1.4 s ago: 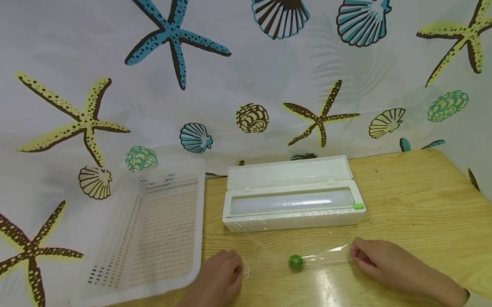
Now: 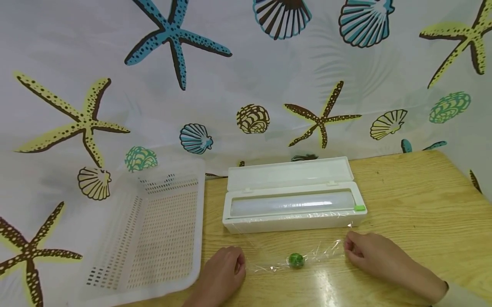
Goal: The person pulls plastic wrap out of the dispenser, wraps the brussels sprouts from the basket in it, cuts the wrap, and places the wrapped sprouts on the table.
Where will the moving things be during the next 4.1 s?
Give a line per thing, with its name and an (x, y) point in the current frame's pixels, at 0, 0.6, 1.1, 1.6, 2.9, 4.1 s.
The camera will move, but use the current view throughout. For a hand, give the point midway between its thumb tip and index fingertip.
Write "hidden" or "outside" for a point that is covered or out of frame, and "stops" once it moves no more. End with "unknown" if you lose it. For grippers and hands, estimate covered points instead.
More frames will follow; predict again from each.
green brussels sprout: (296, 261) (296, 261) (297, 260) (295, 254) (293, 244) (294, 245)
left hand: (230, 254) (267, 253) (279, 250) (276, 245) (274, 235) (279, 233)
right hand: (324, 241) (292, 252) (282, 250) (276, 246) (275, 235) (325, 199)

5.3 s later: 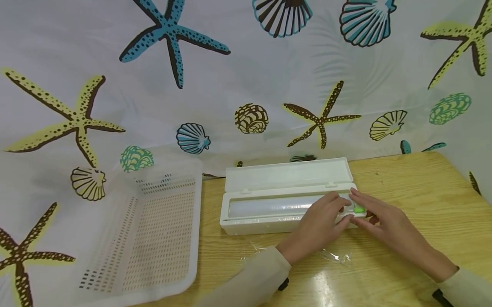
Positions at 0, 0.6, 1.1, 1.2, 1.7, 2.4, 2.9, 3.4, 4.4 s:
green slide cutter: (359, 210) (359, 210) (356, 209) (356, 209) (354, 209) (336, 212) (322, 212) (309, 213) (275, 214)
left hand: (328, 205) (333, 205) (330, 205) (330, 206) (328, 205) (312, 208) (300, 209) (287, 211) (257, 211)

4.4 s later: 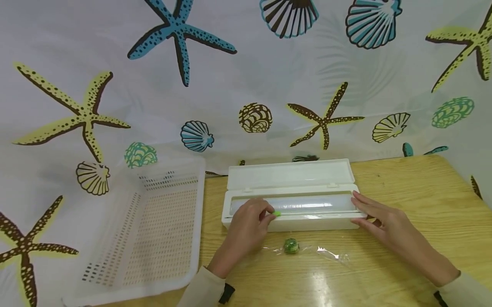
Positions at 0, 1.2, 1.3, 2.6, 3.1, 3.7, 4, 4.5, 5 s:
green slide cutter: (277, 213) (262, 215) (259, 215) (253, 215) (246, 218) (244, 223) (242, 224) stops
left hand: (259, 210) (247, 210) (245, 210) (238, 210) (233, 214) (229, 218) stops

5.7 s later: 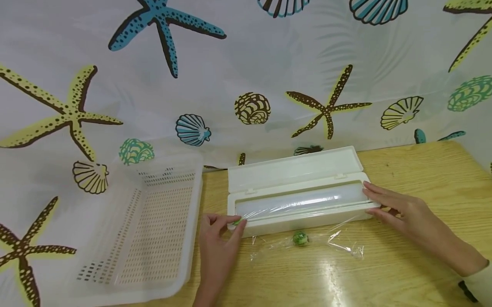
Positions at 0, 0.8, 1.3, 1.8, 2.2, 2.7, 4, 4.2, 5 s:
green brussels sprout: (300, 238) (300, 238) (299, 238) (300, 241) (304, 246) (305, 250) (305, 253) stops
sheet of clear plastic wrap: (305, 237) (305, 237) (308, 235) (304, 238) (306, 243) (307, 244) (307, 246) (307, 245) (307, 249)
left hand: (232, 214) (255, 229) (284, 231) (286, 232) (287, 235) (288, 240) (286, 244) stops
right hand: (343, 196) (341, 197) (316, 225) (288, 233) (287, 236) (289, 239) (290, 242) stops

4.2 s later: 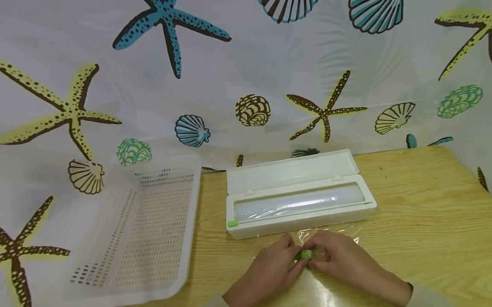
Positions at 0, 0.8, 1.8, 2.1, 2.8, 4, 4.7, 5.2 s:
sheet of clear plastic wrap: (307, 245) (306, 249) (308, 251) (306, 250) (303, 257) (311, 273) (311, 275) (306, 273)

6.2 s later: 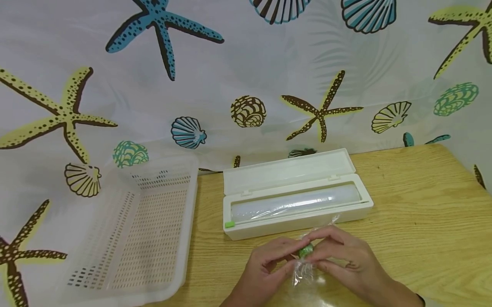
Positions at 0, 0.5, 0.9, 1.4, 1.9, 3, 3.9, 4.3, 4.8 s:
green brussels sprout: (306, 252) (304, 252) (302, 255) (301, 255) (299, 253) (297, 261) (291, 257) (292, 262) (294, 262)
sheet of clear plastic wrap: (305, 268) (305, 269) (300, 270) (301, 270) (300, 260) (300, 260) (295, 253) stops
left hand: (285, 242) (285, 247) (282, 241) (281, 243) (283, 242) (278, 253) (276, 245) (279, 252) (277, 255)
right hand: (291, 251) (292, 255) (291, 255) (287, 254) (286, 250) (282, 254) stops

